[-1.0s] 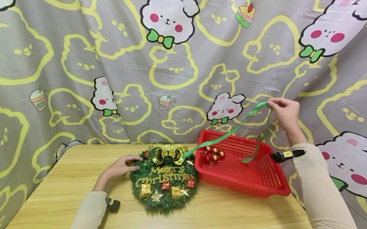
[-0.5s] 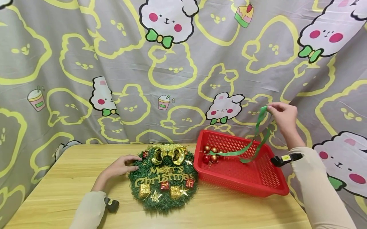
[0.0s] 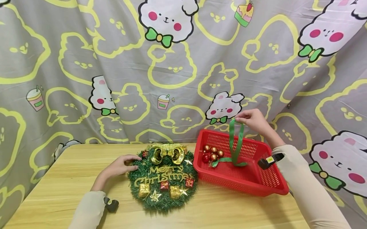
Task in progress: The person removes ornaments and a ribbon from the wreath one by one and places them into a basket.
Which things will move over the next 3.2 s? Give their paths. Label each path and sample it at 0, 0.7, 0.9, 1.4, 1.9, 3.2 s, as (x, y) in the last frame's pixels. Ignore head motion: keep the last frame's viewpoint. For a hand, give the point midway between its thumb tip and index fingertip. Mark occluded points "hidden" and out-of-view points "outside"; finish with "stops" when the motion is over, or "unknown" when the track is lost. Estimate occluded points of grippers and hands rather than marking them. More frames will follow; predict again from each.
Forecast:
green ribbon: (236, 141) (219, 151) (217, 153) (221, 160) (223, 163) (223, 165)
right hand: (237, 120) (214, 134) (214, 135) (223, 147) (225, 153) (227, 158)

